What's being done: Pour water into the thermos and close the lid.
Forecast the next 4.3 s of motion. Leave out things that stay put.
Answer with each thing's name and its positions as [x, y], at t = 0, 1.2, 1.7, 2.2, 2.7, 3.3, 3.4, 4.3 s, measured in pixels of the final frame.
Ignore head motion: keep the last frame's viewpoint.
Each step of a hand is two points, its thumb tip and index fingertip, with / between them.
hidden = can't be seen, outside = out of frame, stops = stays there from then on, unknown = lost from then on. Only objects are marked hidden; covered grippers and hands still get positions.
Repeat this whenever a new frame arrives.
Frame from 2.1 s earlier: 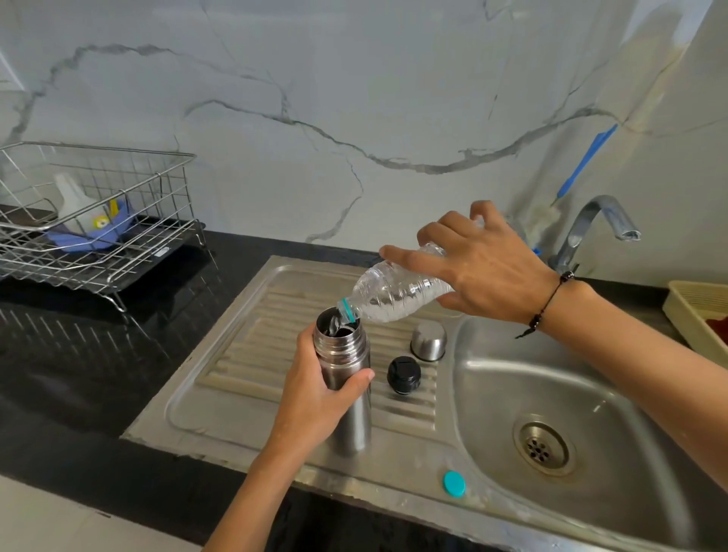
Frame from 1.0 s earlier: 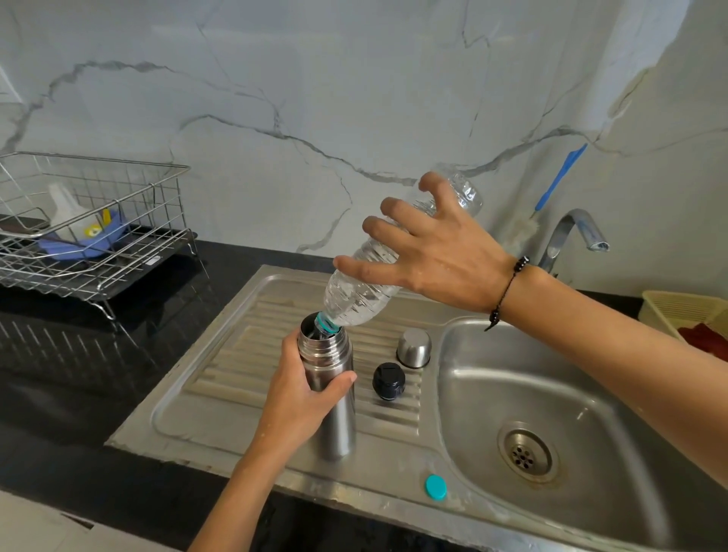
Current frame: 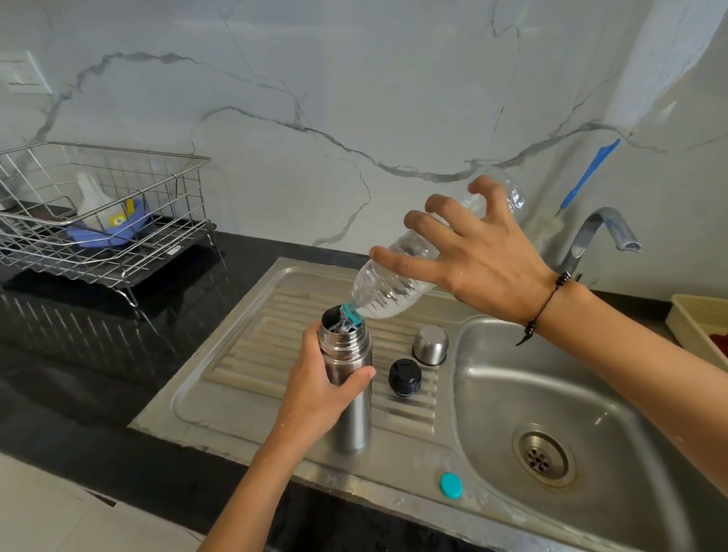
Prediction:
clear plastic water bottle: [423, 250] [417, 412] stops
teal bottle cap: [452, 485] [452, 485] [452, 485] [457, 453] [426, 374] [420, 371] [422, 381] [419, 377]
left hand: [374, 371]/[336, 318] [358, 434]/[338, 408] [438, 449]/[392, 380] [446, 440]/[403, 373] [447, 427]/[416, 361] [446, 431]/[420, 373] [447, 431]/[418, 365] [448, 434]/[417, 372]
right hand: [441, 229]/[385, 227] [390, 442]/[417, 381] [446, 463]/[426, 402] [440, 447]/[445, 440] [426, 390]/[407, 380] [402, 385]/[412, 355] [419, 402]/[402, 376] [416, 398]/[405, 371]

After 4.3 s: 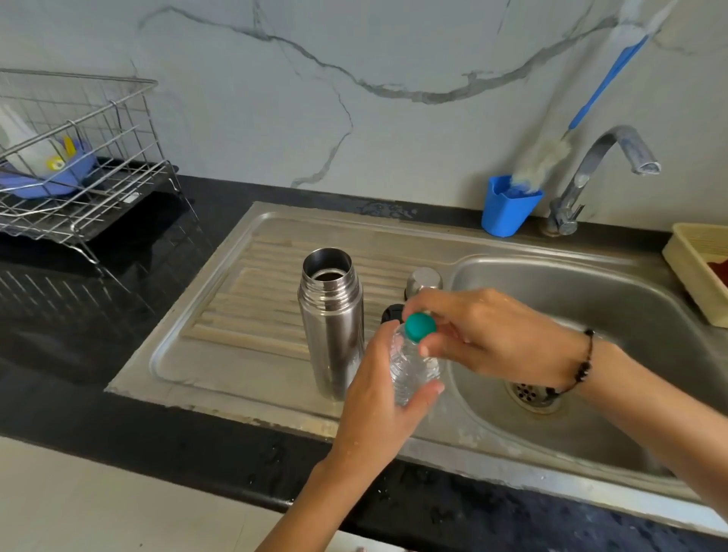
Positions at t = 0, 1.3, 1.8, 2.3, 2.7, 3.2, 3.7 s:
clear plastic water bottle: [412, 366] [431, 170] stops
teal bottle cap: [420, 327] [440, 120] stops
stainless steel thermos: [332, 326] [332, 326] [332, 326] [332, 326] [332, 326] [335, 333] [334, 340]
black thermos stopper: [392, 314] [392, 314] [392, 314] [392, 314] [392, 314] [394, 285] [328, 247]
left hand: [449, 381]/[414, 319] [437, 161]/[425, 152] [427, 160]/[425, 153] [413, 176]/[405, 154] [292, 253]/[306, 222] [331, 326]/[328, 258] [363, 300]/[339, 261]
right hand: [415, 348]/[402, 320] [433, 180]/[441, 166] [447, 179]/[445, 161] [458, 183]/[454, 179] [395, 311]/[382, 286] [394, 292]/[379, 263] [338, 258]/[281, 221]

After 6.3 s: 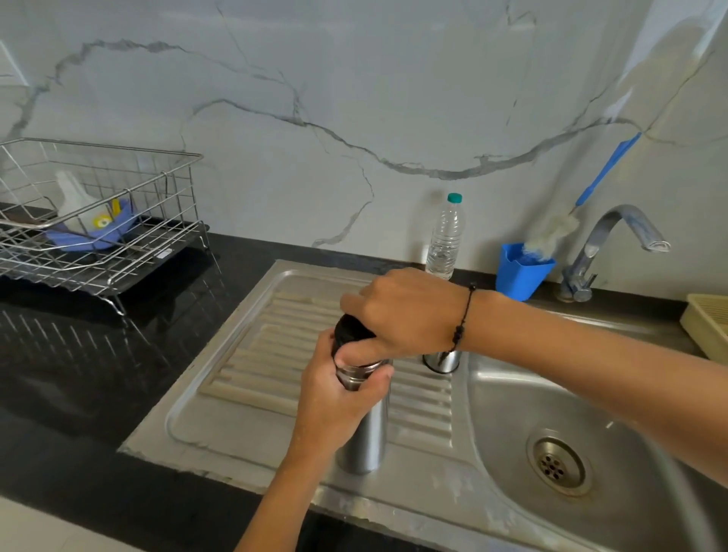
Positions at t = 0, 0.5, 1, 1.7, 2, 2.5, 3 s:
black thermos stopper: [354, 333] [354, 336] [353, 339] [351, 353] [347, 342] [352, 346] [356, 336]
left hand: [393, 371]/[370, 337] [393, 372]/[368, 333] [393, 372]/[367, 334] [395, 390]/[367, 336] [396, 378]/[365, 342] [393, 381]/[361, 336] [390, 381]/[363, 337]

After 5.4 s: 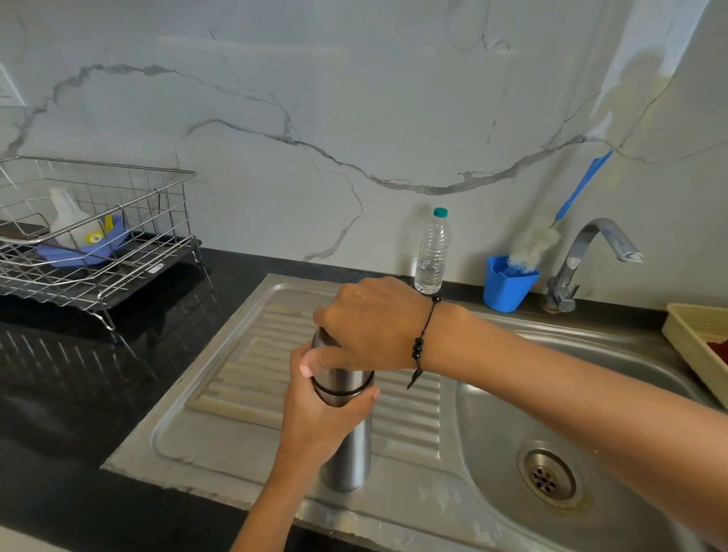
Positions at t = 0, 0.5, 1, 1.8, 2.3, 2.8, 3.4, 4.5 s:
stainless steel thermos: [346, 430] [347, 430] [347, 430] [345, 435] [345, 436] [346, 438] [334, 431] [394, 289]
steel thermos cup lid: hidden hidden [336, 364] [334, 372] [336, 385] [334, 387] [348, 352] [402, 244]
left hand: [374, 396]/[338, 350] [384, 399]/[338, 344] [379, 396]/[339, 352] [383, 397]/[343, 358] [371, 412]/[347, 382] [375, 413]/[347, 382] [355, 436]/[339, 371] [393, 287]/[386, 263]

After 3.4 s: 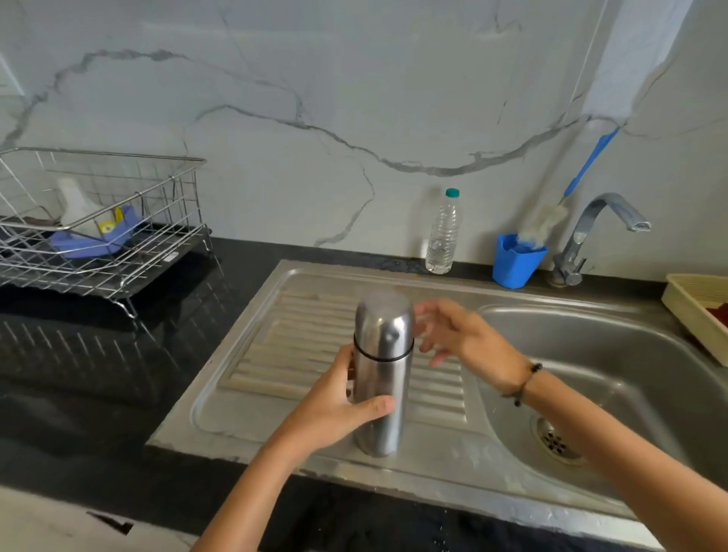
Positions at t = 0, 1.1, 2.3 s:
stainless steel thermos: [380, 394] [413, 267] [411, 259]
steel thermos cup lid: [383, 323] [418, 221] [415, 214]
left hand: [400, 397]/[379, 340] [414, 265]/[404, 243] [408, 259]/[399, 237]
right hand: [421, 332]/[408, 315] [414, 284]/[423, 251] [414, 272]/[421, 248]

